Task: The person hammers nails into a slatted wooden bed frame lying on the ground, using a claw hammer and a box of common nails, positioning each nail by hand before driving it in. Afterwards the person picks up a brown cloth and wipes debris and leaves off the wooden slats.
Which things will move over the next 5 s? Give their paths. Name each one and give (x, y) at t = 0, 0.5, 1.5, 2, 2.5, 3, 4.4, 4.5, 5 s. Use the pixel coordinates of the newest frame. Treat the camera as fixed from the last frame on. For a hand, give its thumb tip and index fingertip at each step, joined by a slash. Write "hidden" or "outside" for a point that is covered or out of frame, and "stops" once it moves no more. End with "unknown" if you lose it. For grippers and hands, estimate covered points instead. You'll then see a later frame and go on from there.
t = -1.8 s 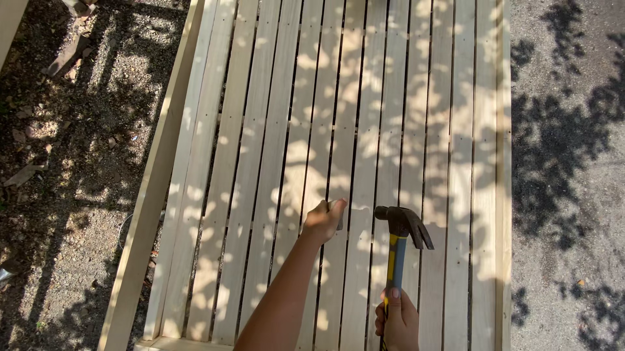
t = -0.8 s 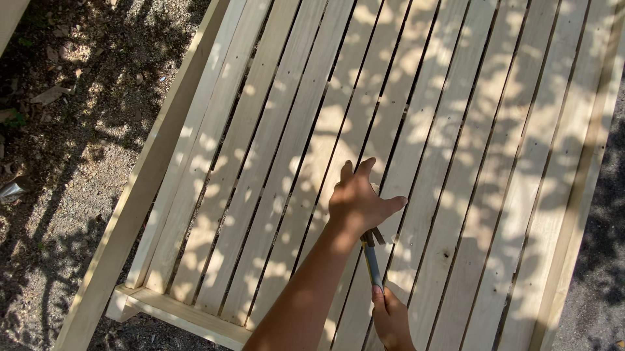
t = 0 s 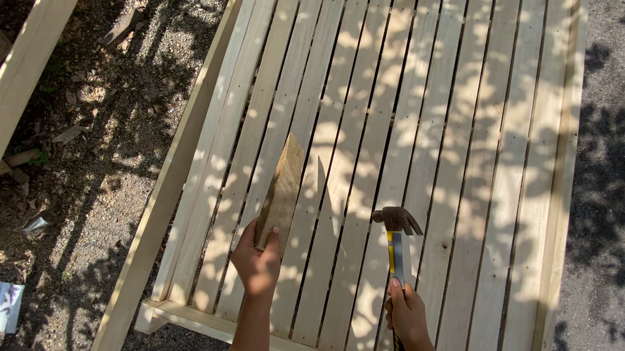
yellow and gray claw hammer: (395, 265) (346, 256) (370, 334) outside outside outside outside outside outside
scrap wood block: (280, 193) (271, 204) (278, 260) (272, 279) (268, 279) (265, 291) (373, 322) (380, 323) (382, 317)
left hand: (275, 230)/(267, 221) (255, 232)/(250, 226) (245, 299)/(242, 283) (249, 322)/(245, 309) (244, 329)/(240, 317) (245, 346)/(237, 329) outside/(358, 338) outside/(366, 337) (369, 350)/(368, 331)
right hand: (394, 277)/(390, 296) (344, 261)/(347, 276) (366, 341)/outside outside outside outside outside outside outside

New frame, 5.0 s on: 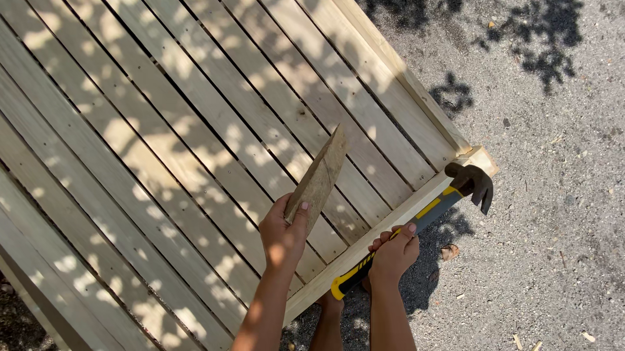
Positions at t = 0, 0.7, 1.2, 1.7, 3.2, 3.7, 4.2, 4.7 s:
yellow and gray claw hammer: (418, 222) (424, 195) (378, 231) (408, 216) (351, 77) (504, 80) outside outside
scrap wood block: (318, 178) (308, 172) (290, 228) (262, 255) (330, 187) (409, 202) (442, 89) outside
left hand: (306, 203)/(298, 194) (298, 199)/(289, 190) (280, 254)/(271, 248) (271, 285)/(269, 266) (354, 191)/(339, 194) (437, 212)/(423, 204) (472, 78)/(454, 87) outside
right hand: (412, 226)/(392, 235) (426, 188)/(406, 199) (359, 235)/(367, 241) (376, 236)/(394, 253) (341, 76)/(364, 94) (492, 112)/(507, 101) (538, 15)/(555, 0) outside

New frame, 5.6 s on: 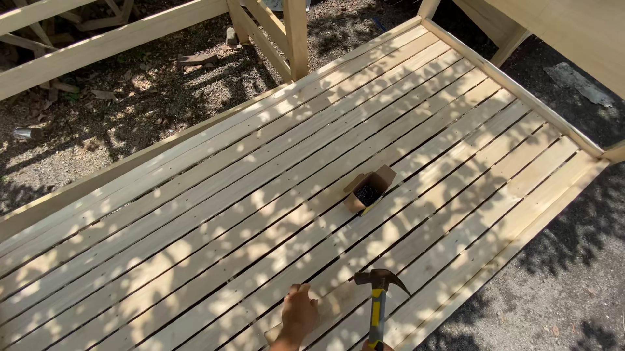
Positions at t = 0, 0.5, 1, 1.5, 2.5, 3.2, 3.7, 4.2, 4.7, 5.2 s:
yellow and gray claw hammer: (377, 322) (419, 268) (335, 273) (265, 326) (229, 333) outside outside outside outside outside
scrap wood block: (314, 312) (294, 297) stops
yellow cardboard box of nails: (369, 190) (370, 192) (246, 266) (188, 320) (167, 338) stops
left hand: (313, 302)/(308, 285) (370, 218)/(369, 211) (252, 293)/(249, 287) (191, 317)/(195, 313) (188, 321)/(194, 317) outside outside outside outside outside
right hand: (350, 334)/(354, 331) (407, 296)/(412, 290) (338, 305)/(338, 297) outside outside outside outside outside outside outside

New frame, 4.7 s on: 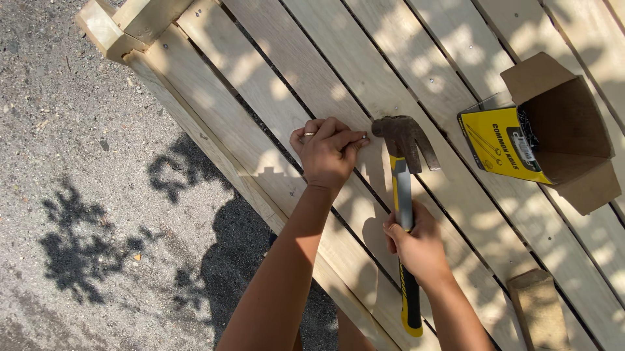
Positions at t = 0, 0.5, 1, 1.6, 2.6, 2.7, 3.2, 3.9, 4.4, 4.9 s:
yellow and gray claw hammer: (404, 205) (402, 207) (423, 218) (408, 217) (397, 202) (402, 202) (395, 245) (386, 262) (444, 309) (532, 308)
left hand: (357, 141)/(361, 138) (361, 140)/(360, 140) (354, 145)/(354, 130) (333, 104)/(320, 68) (331, 106)/(323, 69) (331, 106)/(322, 70) (339, 128)/(339, 88) (348, 161)/(343, 115) (327, 184)/(334, 176) (494, 145)/(490, 143)
right hand: (387, 218)/(391, 216) (401, 211)/(395, 232) (425, 219)/(404, 230) (401, 217)/(388, 230) (393, 200)/(387, 226) (399, 200)/(389, 222) (372, 250)/(376, 262) (364, 260)/(364, 274) (406, 320)/(415, 317) (491, 325)/(503, 318)

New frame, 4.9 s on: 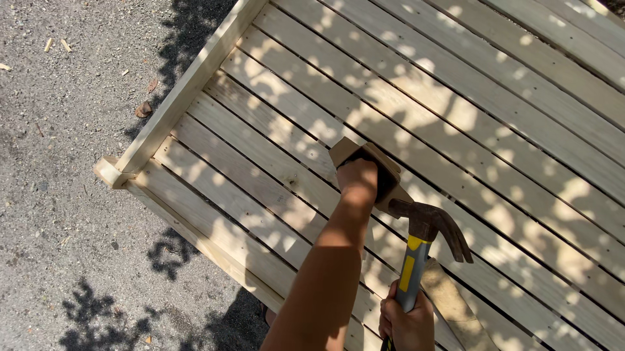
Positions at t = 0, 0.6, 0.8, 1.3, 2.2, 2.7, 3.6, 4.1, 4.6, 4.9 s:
yellow and gray claw hammer: (409, 283) (419, 270) (416, 263) (331, 245) (325, 244) (324, 245) (316, 243) stops
small steel nail: hidden hidden (357, 181) (270, 203) (273, 205) hidden hidden hidden (269, 194) (270, 199)
left hand: (370, 178)/(370, 177) (379, 174)/(379, 166) (358, 183)/(350, 176) (269, 203)/(267, 199) (272, 205)/(268, 200) (275, 208)/(275, 197) (276, 202)/(278, 190) (267, 196)/(269, 179) (271, 198)/(270, 190) (273, 201)/(271, 198)
right hand: (386, 302)/(393, 295) (393, 292)/(399, 284) (393, 286)/(398, 278) (320, 261)/(324, 255) (312, 256)/(317, 252) (311, 257)/(315, 253) (303, 256)/(307, 256) stops

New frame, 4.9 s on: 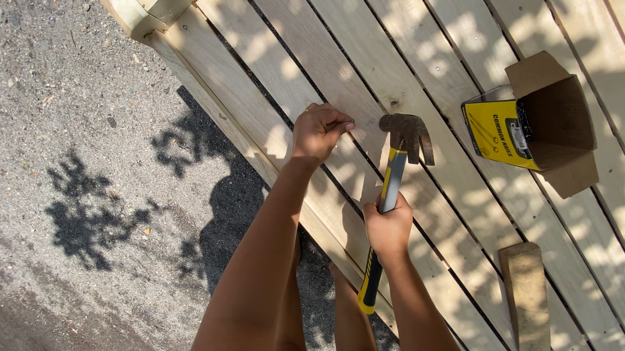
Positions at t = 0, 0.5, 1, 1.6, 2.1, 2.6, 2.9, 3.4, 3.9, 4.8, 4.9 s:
yellow and gray claw hammer: (389, 196) (388, 196) (388, 197) (390, 196) (389, 197) (390, 196) (395, 203) (396, 199) (423, 208) (445, 212) (388, 191)
left hand: (354, 127)/(351, 122) (352, 132)/(352, 127) (354, 130)/(353, 125) (353, 128)/(352, 127) (353, 129)/(352, 129) (357, 131)/(354, 130) (354, 130)/(356, 129) (354, 131)/(356, 128) (336, 130)/(350, 107) (328, 134)/(339, 101) (329, 132)/(339, 100)
right hand: (370, 204)/(374, 207) (369, 204)/(375, 207) (368, 204)/(373, 206) (369, 204)/(375, 206) (369, 206)/(376, 207) (370, 205)/(375, 207) (389, 200)/(383, 218) (397, 201)/(384, 218) (422, 228)/(400, 236) (440, 234)/(416, 225) (394, 192)/(386, 213)

